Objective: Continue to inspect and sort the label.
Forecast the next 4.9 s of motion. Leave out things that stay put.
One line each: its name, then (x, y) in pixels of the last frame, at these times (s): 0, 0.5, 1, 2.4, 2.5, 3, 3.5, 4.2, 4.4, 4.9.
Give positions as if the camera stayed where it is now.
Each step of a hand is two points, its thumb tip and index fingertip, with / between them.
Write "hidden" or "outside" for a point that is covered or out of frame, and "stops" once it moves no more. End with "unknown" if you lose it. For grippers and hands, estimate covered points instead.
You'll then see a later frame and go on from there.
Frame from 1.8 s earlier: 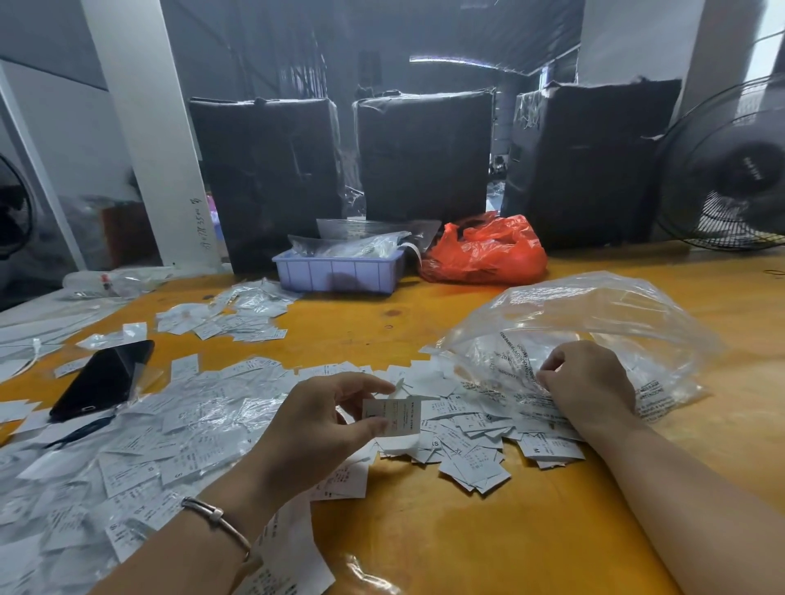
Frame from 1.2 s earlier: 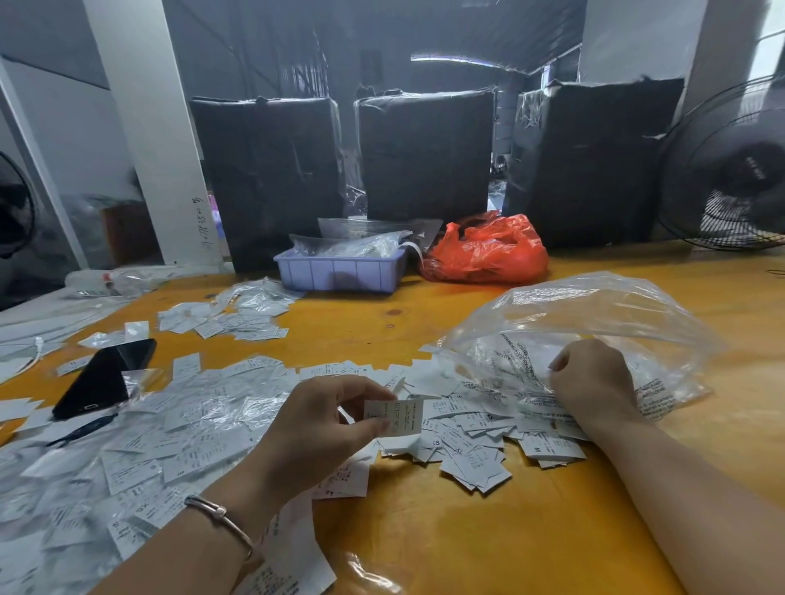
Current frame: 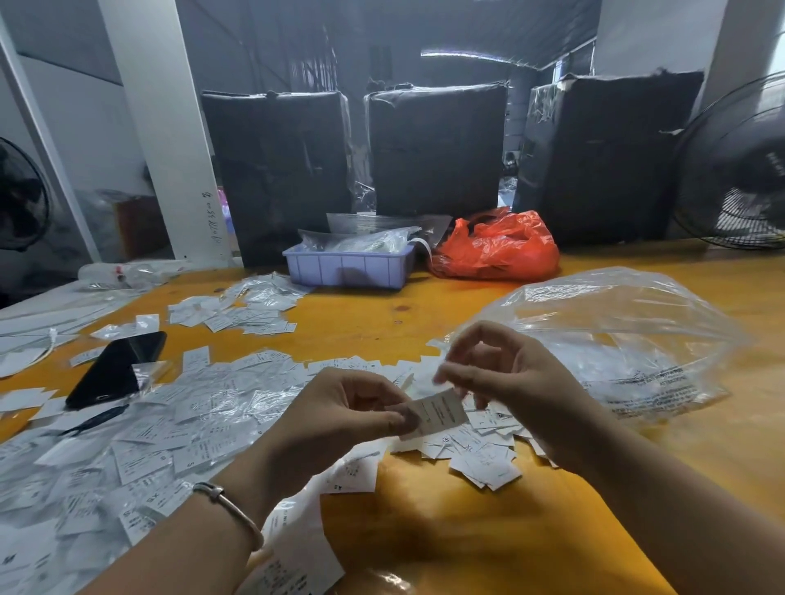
white printed label: (432, 415) (459, 362) (446, 381) (440, 397) (440, 397) (420, 387) (408, 403) hidden hidden hidden
small clear plastic sleeve: (449, 366) (405, 379) (416, 397) (426, 410) (427, 409) (416, 390) (407, 404) hidden hidden hidden
left hand: (417, 423)/(416, 417) (395, 388)/(401, 374) (418, 425)/(415, 381) (422, 421)/(417, 422) (423, 422)/(418, 423) (412, 393)/(418, 398) (416, 396)/(418, 406) (367, 408)/(377, 413) (357, 418)/(362, 431) (360, 400)/(369, 390)
right hand: (437, 370)/(447, 369) (463, 365)/(483, 359) (430, 384)/(422, 387) (442, 391)/(434, 386) (437, 395)/(432, 385) (449, 376)/(451, 370) (435, 396)/(430, 384) (542, 340)/(524, 324) (548, 367)/(552, 352) (560, 354)/(554, 359)

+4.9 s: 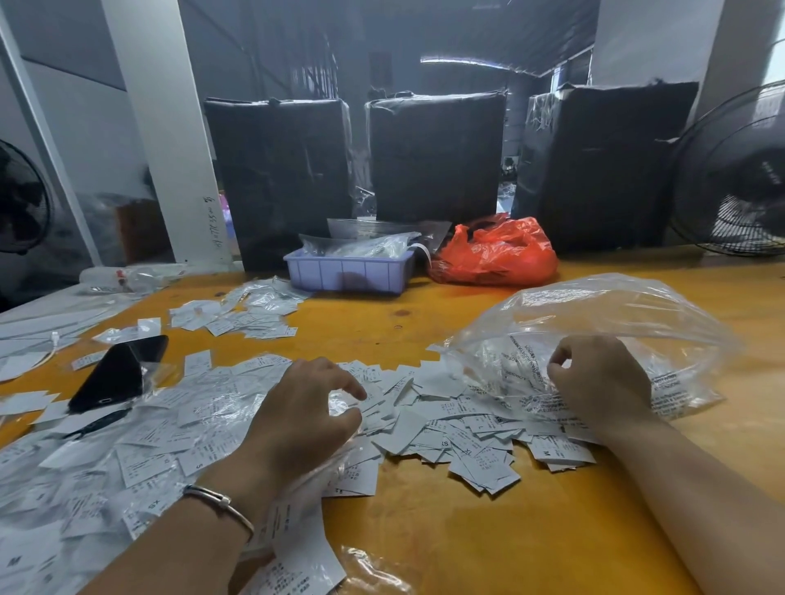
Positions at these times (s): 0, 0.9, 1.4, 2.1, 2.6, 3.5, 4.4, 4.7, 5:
white printed label: hidden hidden hidden (437, 395) (457, 379) (456, 359) (436, 409) (428, 403) (414, 428)
small clear plastic sleeve: hidden (429, 395) (373, 363) (377, 382) (403, 394) (415, 403) (421, 422) (421, 412) (413, 429)
left hand: (361, 404)/(370, 394) (425, 424)/(423, 374) (366, 367)/(366, 371) (360, 368)/(370, 373) (392, 403)/(396, 391) (418, 414)/(411, 412) (421, 433)/(420, 431) (422, 419)/(417, 421) (421, 426)/(418, 429)
right hand: (558, 360)/(552, 365) (444, 399)/(430, 400) (407, 428)/(405, 387) (445, 381)/(445, 397) (458, 377)/(456, 342) (451, 373)/(468, 355) (428, 416)/(439, 408) (447, 386)/(443, 382) (422, 408)/(420, 404)

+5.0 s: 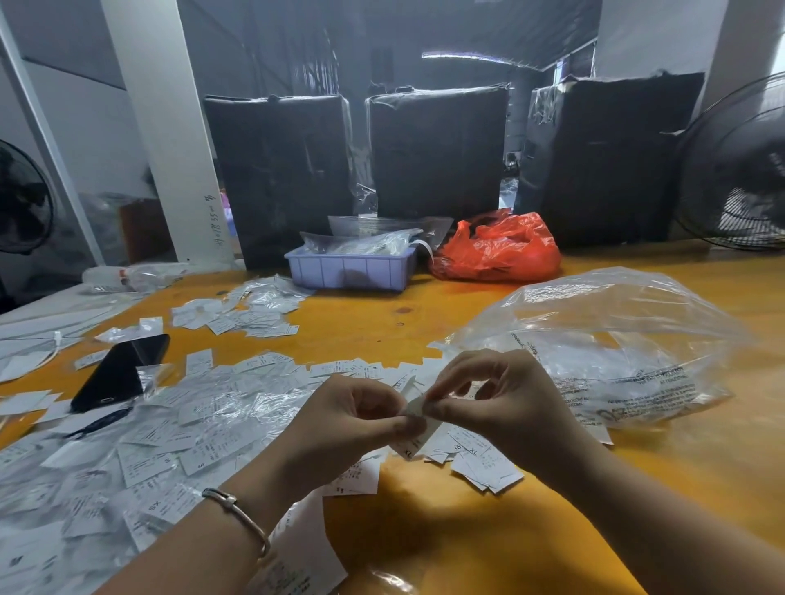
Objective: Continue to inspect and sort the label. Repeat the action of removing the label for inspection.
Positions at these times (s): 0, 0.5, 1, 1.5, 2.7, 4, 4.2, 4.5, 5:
white printed label: (416, 426) (402, 419) (362, 432) hidden hidden hidden hidden hidden hidden
small clear plastic sleeve: (415, 427) (402, 421) (362, 433) hidden hidden hidden hidden hidden hidden
small clear plastic sleeve: hidden hidden hidden hidden hidden (372, 377) (375, 381) (382, 388) (409, 381)
left hand: (423, 424)/(420, 427) (401, 406)/(408, 388) (356, 390)/(371, 392) (347, 393)/(363, 390) (372, 397)/(384, 398) (388, 380)/(374, 393) (392, 385)/(376, 395) (386, 406)/(385, 382) (397, 388)/(405, 378)
right hand: (423, 406)/(421, 401) (468, 372)/(465, 381) (546, 369)/(554, 372) (547, 371)/(562, 361) (566, 365)/(560, 377) (436, 420)/(433, 377) (433, 416)/(437, 394) (440, 390)/(449, 396) (471, 366)/(457, 370)

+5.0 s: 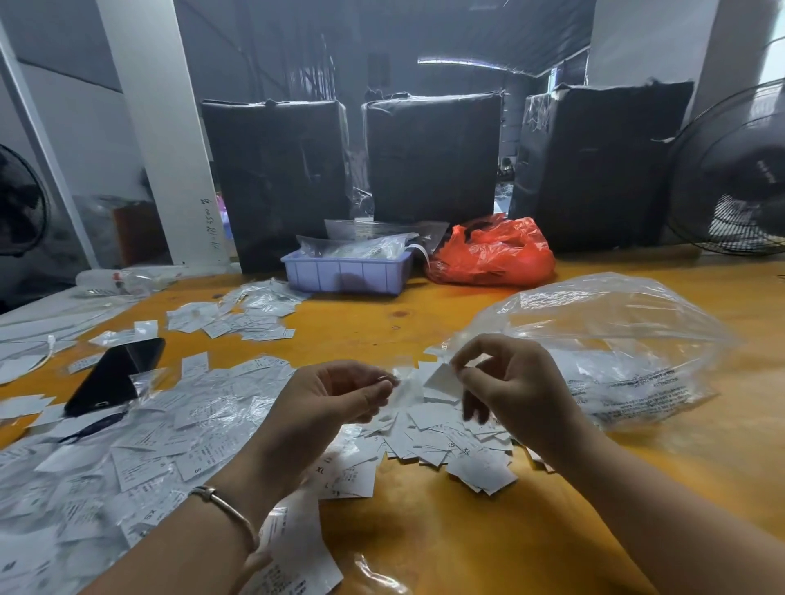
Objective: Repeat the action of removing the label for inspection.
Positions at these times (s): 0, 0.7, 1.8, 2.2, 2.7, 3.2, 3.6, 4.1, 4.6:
white printed label: (446, 380) (440, 414) (456, 373) (462, 336) (446, 364) (444, 376) (426, 412) (408, 412) (377, 404)
small clear plastic sleeve: (405, 384) (413, 398) (412, 401) (407, 399) (405, 392) (407, 393) (418, 420) (407, 414) (377, 405)
left hand: (392, 391)/(401, 381) (400, 389)/(405, 406) (407, 414)/(404, 417) (412, 415)/(406, 414) (413, 416)/(407, 414) (415, 420)/(408, 416) (410, 434)/(414, 432) (415, 419)/(416, 412) (374, 392)/(395, 388)
right hand: (466, 369)/(453, 374) (425, 395)/(439, 410) (456, 383)/(459, 355) (479, 358)/(471, 340) (463, 363)/(456, 364) (457, 371)/(454, 376) (443, 401)/(433, 388) (432, 388)/(423, 385) (517, 354)/(516, 372)

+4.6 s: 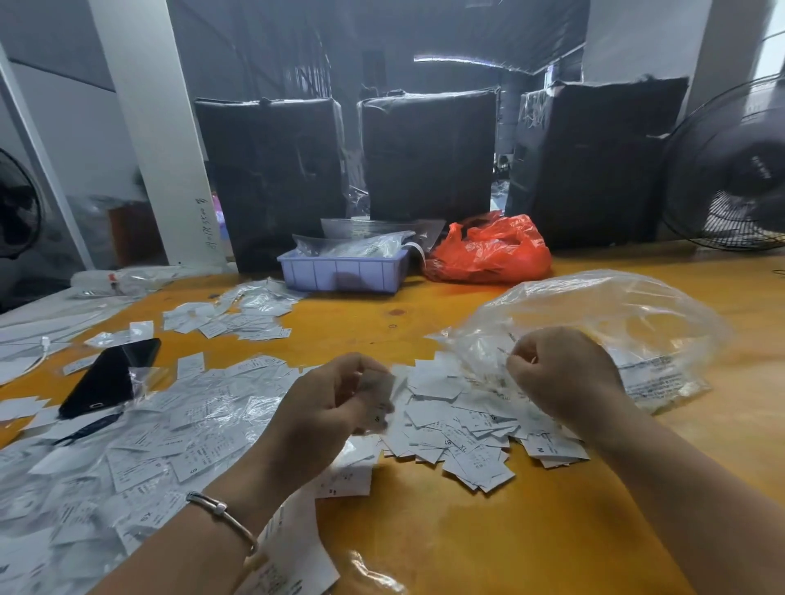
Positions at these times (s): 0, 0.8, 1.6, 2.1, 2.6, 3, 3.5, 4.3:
white printed label: hidden hidden hidden hidden (425, 391) (443, 381) (431, 413) (437, 413)
small clear plastic sleeve: hidden hidden (480, 367) (381, 385) (388, 385) (400, 388) (405, 401) (413, 418)
left hand: (370, 390)/(391, 386) (350, 410)/(359, 397) (390, 390)/(388, 367) (385, 391)/(383, 395) (376, 394)/(380, 391) (388, 395)/(394, 382) (410, 419)/(402, 419) (412, 425)/(397, 426)
right hand: (513, 351)/(512, 369) (549, 366)/(558, 343) (492, 362)/(486, 367) (427, 403)/(424, 368) (429, 383)/(431, 388) (458, 371)/(427, 357) (414, 396)/(413, 405) (421, 404)/(416, 408)

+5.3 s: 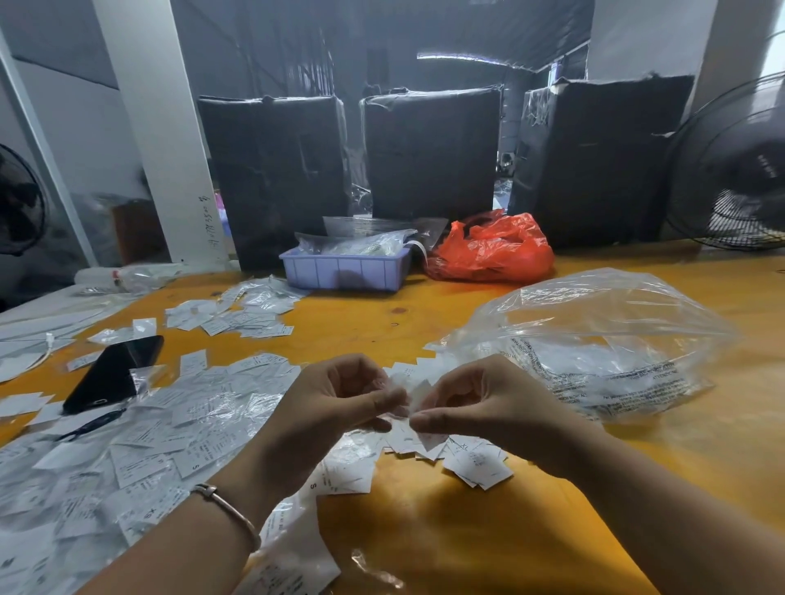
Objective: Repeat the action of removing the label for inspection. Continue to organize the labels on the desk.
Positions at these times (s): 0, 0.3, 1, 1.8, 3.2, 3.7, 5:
white printed label: (428, 417) (436, 404) (463, 336) (443, 353) (445, 388) (424, 387) hidden
left hand: (404, 398)/(393, 398) (423, 444)/(412, 441) (407, 405)/(402, 398) (412, 411)/(407, 402) (413, 409)/(411, 412) (408, 396)/(409, 401) (322, 398)/(336, 421)
right hand: (413, 424)/(415, 420) (425, 398)/(422, 398) (466, 339)/(469, 325) (441, 355)/(444, 345) (450, 385)/(447, 384) (449, 373)/(444, 360) (549, 367)/(555, 340)

